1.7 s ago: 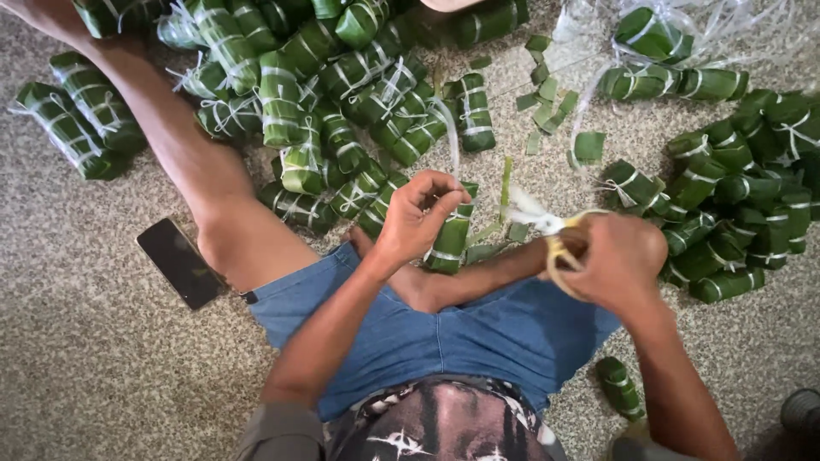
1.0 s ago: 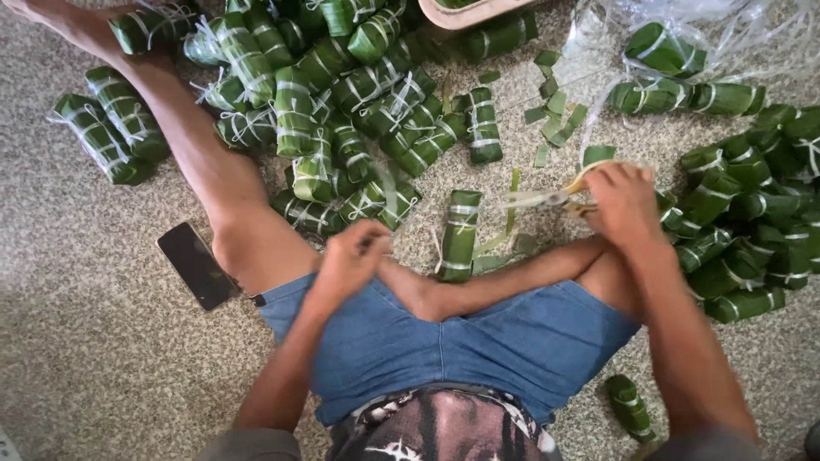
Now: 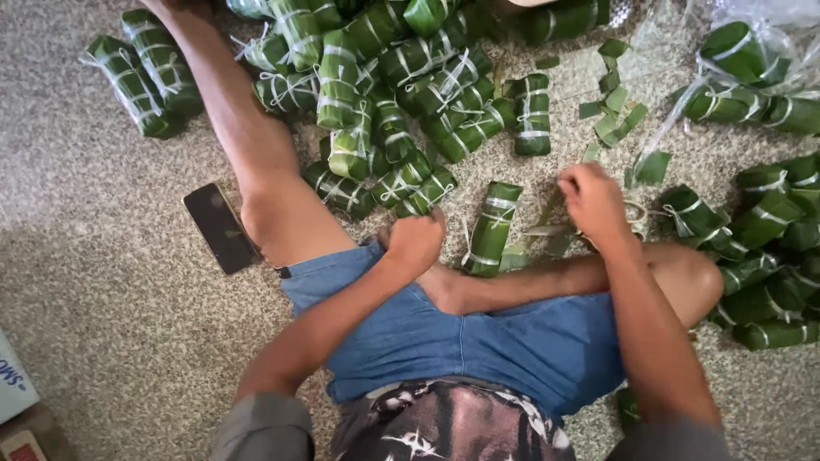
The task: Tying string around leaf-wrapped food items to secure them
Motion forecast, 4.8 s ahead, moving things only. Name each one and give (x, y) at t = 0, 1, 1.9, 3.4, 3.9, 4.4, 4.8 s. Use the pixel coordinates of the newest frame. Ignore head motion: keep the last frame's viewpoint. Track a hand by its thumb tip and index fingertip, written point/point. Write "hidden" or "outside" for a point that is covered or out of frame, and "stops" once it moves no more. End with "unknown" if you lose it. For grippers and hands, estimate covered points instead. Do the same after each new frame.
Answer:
long white plastic string: (668, 120) (668, 120) (668, 120) (461, 218) (492, 209) (481, 216) (478, 222)
short white plastic string: (398, 193) (436, 214) (447, 216) hidden hidden hidden hidden
left hand: (432, 230)/(434, 215) (427, 250)/(427, 243) (437, 240)/(439, 235) (456, 185)/(465, 191) (502, 250)/(490, 231) (491, 241)/(490, 231) (493, 246)/(486, 242)
right hand: (565, 190)/(564, 178) (560, 159)/(579, 153) (564, 208)/(564, 205) (484, 286)/(482, 281) (492, 261)/(494, 258) (500, 247)/(496, 253) (491, 254)/(492, 260)

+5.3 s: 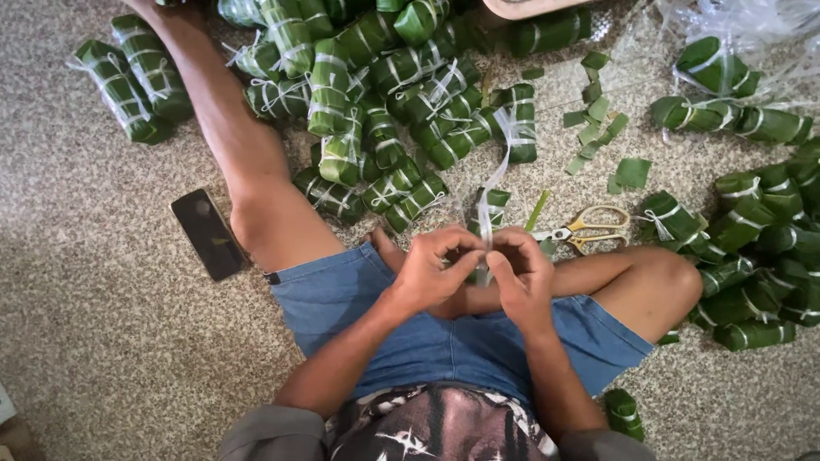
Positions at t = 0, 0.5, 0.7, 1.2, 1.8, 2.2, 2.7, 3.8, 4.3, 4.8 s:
long white plastic string: (486, 230) (485, 239) (476, 234) (477, 235) (495, 250) (502, 254) (473, 245) stops
left hand: (480, 255)/(481, 251) (482, 258)/(484, 247) (479, 244)/(482, 241) (487, 249)/(479, 248) (490, 281)/(481, 274) (488, 275)/(480, 272) (487, 262)/(474, 254) (482, 262)/(478, 254) (481, 266)/(475, 258) (485, 260)/(482, 253)
right hand: (491, 251)/(492, 245) (480, 265)/(489, 266) (483, 269)/(488, 271) (493, 278)/(493, 282) (496, 265)/(499, 268) (492, 270)/(501, 273) (473, 275)/(484, 261) (485, 266)/(490, 252) (485, 262)/(484, 261) (489, 256)/(492, 254)

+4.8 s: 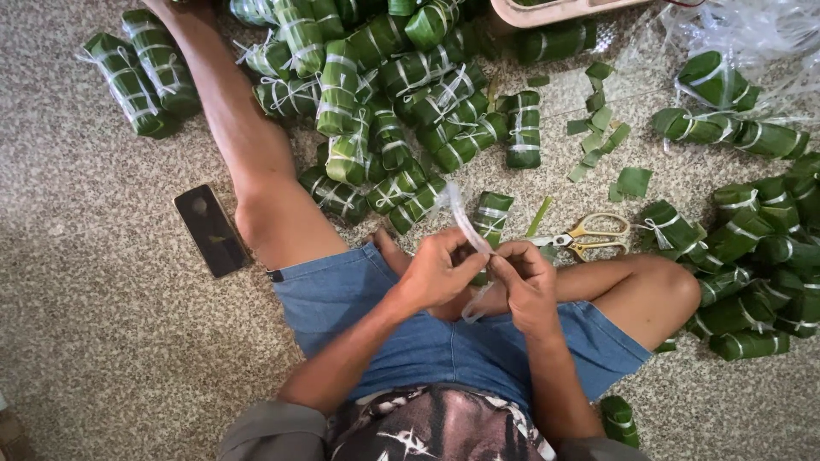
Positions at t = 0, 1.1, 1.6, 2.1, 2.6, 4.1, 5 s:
leaf-wrapped roll: (487, 227) (487, 227) (487, 227) (487, 227) (481, 233) (506, 255) (445, 257)
long white plastic string: (479, 243) (431, 254) (454, 263) (609, 292) (601, 290) (606, 295) (655, 281)
left hand: (487, 262)/(485, 255) (248, 188)/(247, 208) (412, 214)/(411, 209) (489, 276)/(491, 270) (497, 240)/(470, 188) (488, 266)/(477, 260) (432, 258)/(443, 239)

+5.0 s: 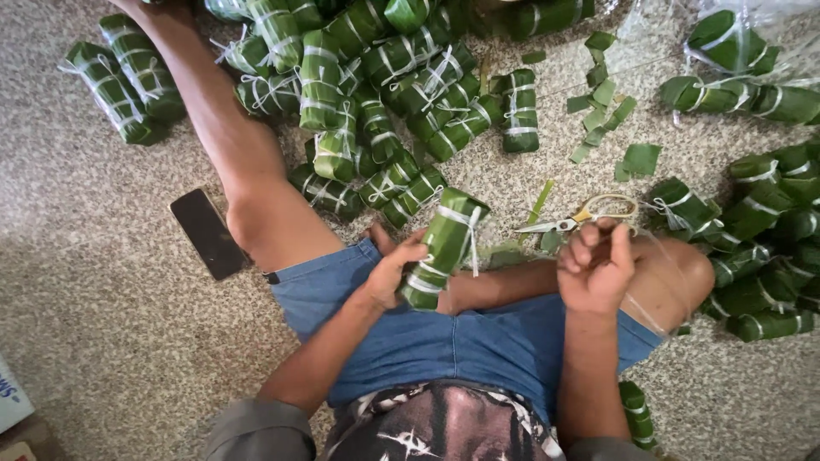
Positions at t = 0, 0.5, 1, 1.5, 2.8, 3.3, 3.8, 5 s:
leaf-wrapped roll: (443, 248) (481, 273) (478, 258) (455, 226) (478, 262) (468, 271) (485, 221) (523, 210)
long white plastic string: (666, 266) (638, 257) (601, 267) (538, 263) (602, 279) (603, 276) (601, 270) (605, 265)
left hand: (431, 250)/(443, 230) (464, 290)/(480, 240) (467, 286)/(466, 239) (452, 256)/(448, 213) (465, 291)/(472, 252) (446, 299)/(466, 274) (480, 251)/(471, 205) (490, 190)/(498, 172)
right hand: (629, 227)/(605, 225) (549, 205)/(535, 216) (562, 219)/(542, 221) (539, 279)/(524, 286) (489, 301)/(490, 297) (476, 270)/(481, 253) (483, 247)/(490, 229) (517, 229)/(530, 215)

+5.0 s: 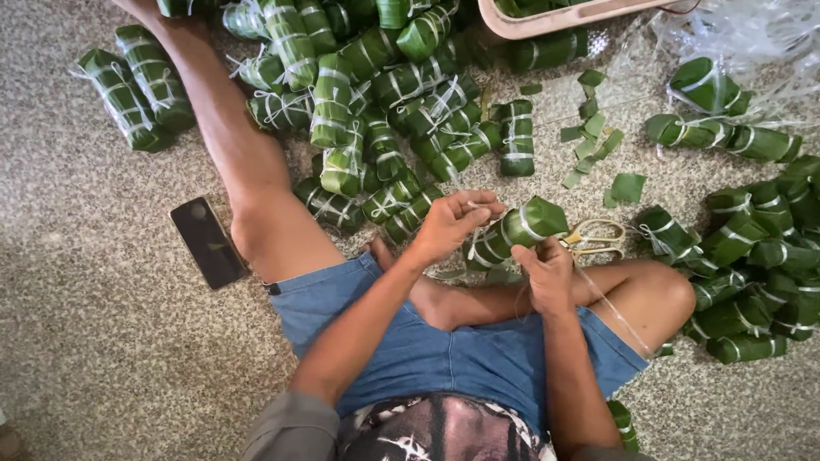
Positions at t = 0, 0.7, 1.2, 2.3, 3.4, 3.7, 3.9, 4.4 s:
leaf-wrapped roll: (515, 232) (515, 226) (516, 226) (494, 221) (494, 230) stops
long white plastic string: (593, 287) (590, 296) (597, 295) (519, 250) (534, 216) (515, 218) (506, 225) (501, 227)
left hand: (484, 211)/(493, 195) (502, 173)/(508, 184) (499, 171)/(504, 179) (503, 227)/(505, 226) (502, 231)/(497, 235) (496, 227)/(497, 230) (488, 221)/(488, 219) (483, 217)/(482, 214)
right hand: (509, 250)/(521, 236) (495, 240)/(523, 242) (492, 244)/(521, 256) (510, 226)/(512, 243) (517, 220)/(509, 213) (506, 225)/(504, 227) (508, 234)/(521, 235) (505, 233)/(514, 242)

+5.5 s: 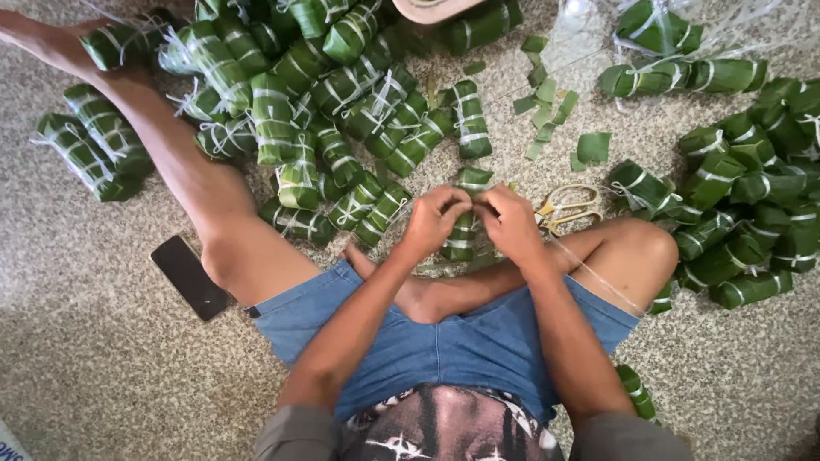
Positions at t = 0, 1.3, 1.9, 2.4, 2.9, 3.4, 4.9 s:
yellow-handled scissors: (550, 211) (550, 211) (550, 211) (551, 208) (551, 205) (652, 174) (560, 174)
long white plastic string: (473, 205) (470, 202) (474, 207) (575, 238) (575, 238) (488, 192) (607, 249)
left hand: (470, 205)/(470, 201) (466, 205)/(462, 204) (463, 209)/(458, 210) (521, 261)/(496, 269) (509, 223)/(518, 194) (481, 191)/(481, 193) (429, 263)/(433, 259)
right hand: (473, 208)/(472, 203) (473, 207)/(472, 205) (481, 204)/(484, 204) (556, 196)/(559, 181) (570, 194)/(566, 187) (683, 205)/(690, 174) (478, 248)/(481, 195)

